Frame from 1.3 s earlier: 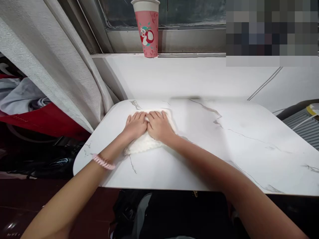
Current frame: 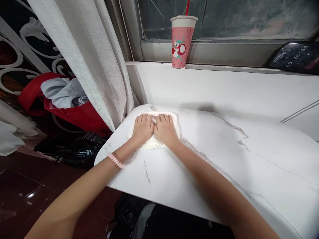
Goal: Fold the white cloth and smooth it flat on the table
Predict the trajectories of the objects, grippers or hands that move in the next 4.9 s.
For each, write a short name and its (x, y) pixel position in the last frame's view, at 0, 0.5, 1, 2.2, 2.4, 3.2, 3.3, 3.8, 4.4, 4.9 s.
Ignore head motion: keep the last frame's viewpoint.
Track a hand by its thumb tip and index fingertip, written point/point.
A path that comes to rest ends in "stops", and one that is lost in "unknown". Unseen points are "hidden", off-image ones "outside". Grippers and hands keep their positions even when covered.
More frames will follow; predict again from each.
white cloth: (154, 130) (121, 172) (138, 138) (147, 112) (147, 112) (140, 130) (137, 133) (131, 171) (160, 140) (169, 117)
left hand: (151, 121)/(153, 118) (117, 159)/(123, 147) (135, 129)/(140, 123) (147, 103)/(150, 102) (147, 103)/(150, 102) (138, 120)/(142, 116) (135, 125)/(139, 120) (128, 157)/(133, 144) (157, 130)/(160, 123) (168, 108)/(167, 110)
right hand: (156, 124)/(154, 119) (119, 168)/(119, 153) (138, 133)/(135, 128) (149, 105)/(148, 103) (149, 105)/(147, 104) (141, 123)/(139, 119) (138, 128)/(136, 124) (131, 166)/(129, 150) (162, 135)/(157, 128) (171, 112)/(168, 110)

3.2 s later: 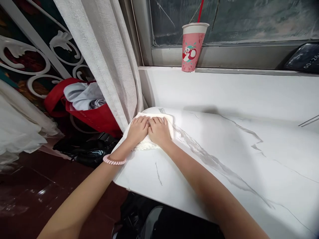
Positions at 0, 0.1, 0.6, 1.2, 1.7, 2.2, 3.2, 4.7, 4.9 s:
white cloth: (150, 131) (146, 135) (142, 172) (169, 142) (177, 119) (179, 117) (194, 156) (222, 127) (221, 125)
left hand: (147, 122)/(151, 118) (145, 126)/(148, 122) (139, 158)/(143, 145) (167, 132)/(169, 125) (176, 111)/(174, 113) (180, 111)/(179, 107) (192, 147)/(194, 137) (223, 119)/(221, 115) (222, 116)/(220, 112)
right hand: (150, 125)/(148, 121) (148, 130)/(146, 126) (143, 167)/(141, 151) (172, 137)/(167, 130) (179, 114)/(176, 113) (183, 112)/(181, 111) (198, 154)/(195, 141) (225, 119)/(221, 113) (224, 117)/(220, 111)

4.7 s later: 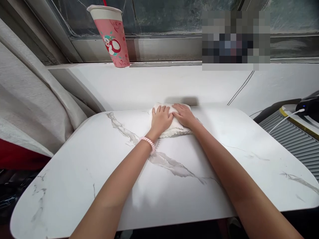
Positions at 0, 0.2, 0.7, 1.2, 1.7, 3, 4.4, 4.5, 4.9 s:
white cloth: (173, 120) (172, 118) (186, 120) (186, 123) (187, 127) (220, 184) (203, 118) (203, 118) (211, 128)
left hand: (170, 113)/(170, 108) (170, 110)/(170, 106) (184, 112)/(181, 107) (186, 115)/(183, 109) (186, 122)/(183, 115) (225, 174)/(214, 153) (207, 108)/(202, 104) (207, 109)/(201, 104) (215, 121)/(207, 113)
right hand: (173, 112)/(171, 106) (173, 110)/(170, 105) (186, 111)/(183, 106) (188, 114)/(186, 108) (188, 120)/(185, 113) (223, 162)/(209, 149) (206, 105)/(200, 104) (206, 106)/(200, 104) (213, 117)/(206, 112)

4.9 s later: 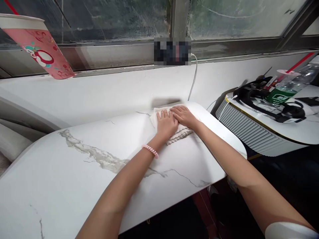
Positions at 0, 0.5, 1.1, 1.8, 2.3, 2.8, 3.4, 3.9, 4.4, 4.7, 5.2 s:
white cloth: (174, 124) (187, 152) (210, 153) (199, 129) (186, 118) (178, 113) (197, 148) (185, 165) (162, 133) (155, 121) (152, 118)
left hand: (175, 118)/(170, 111) (189, 143)/(182, 131) (219, 146)/(208, 133) (201, 122)/(196, 116) (188, 109)/(184, 106) (179, 105)/(176, 102) (201, 140)/(193, 128) (186, 156)/(179, 141) (160, 124)/(158, 118) (153, 114)/(153, 110) (149, 111)/(150, 108)
right hand: (174, 114)/(169, 111) (186, 137)/(180, 129) (213, 138)/(205, 131) (199, 118)/(193, 114) (186, 107)/(182, 105) (178, 103)/(175, 101) (198, 133)/(192, 129) (183, 149)/(177, 142) (161, 121)/(157, 119) (154, 111)/(153, 109) (151, 107)/(151, 106)

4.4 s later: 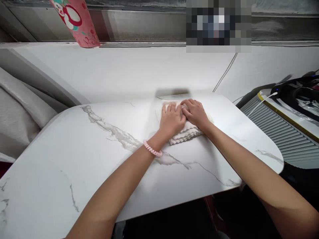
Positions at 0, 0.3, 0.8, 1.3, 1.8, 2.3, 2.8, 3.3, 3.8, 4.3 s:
white cloth: (183, 123) (175, 110) (172, 106) (166, 114) (168, 172) (151, 169) (141, 120) (136, 111) (123, 115) (124, 140)
left hand: (183, 113)/(180, 106) (175, 101)/(175, 97) (172, 97)/(172, 94) (166, 107)/(164, 101) (168, 157)/(168, 140) (150, 153)/(153, 138) (138, 111)/(141, 105) (132, 103)/(134, 97) (118, 107)/(121, 100) (120, 133)/(122, 121)
right hand: (184, 109)/(180, 107) (177, 98)/(175, 97) (173, 93)/(172, 93) (168, 103)/(167, 101) (170, 157)/(156, 146) (150, 150)/(141, 143) (143, 108)/(141, 108) (138, 100)/(136, 100) (123, 104)/(123, 103) (126, 129)/(122, 125)

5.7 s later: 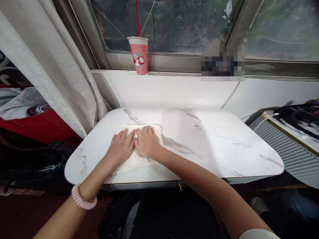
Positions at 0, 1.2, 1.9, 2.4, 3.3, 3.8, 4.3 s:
white cloth: (136, 147) (134, 116) (118, 121) (103, 155) (123, 125) (143, 122) (142, 160)
left hand: (133, 139)/(134, 131) (132, 109)/(133, 106) (115, 115)/(118, 111) (101, 147)/(102, 137) (122, 120)/(123, 115) (141, 118)/(141, 112) (140, 157)/(142, 138)
right hand: (136, 139)/(138, 134) (135, 110)/(135, 109) (118, 114)/(122, 113) (103, 145)/(109, 135) (125, 118)/(126, 116) (145, 115)/(144, 114) (144, 154)/(142, 142)

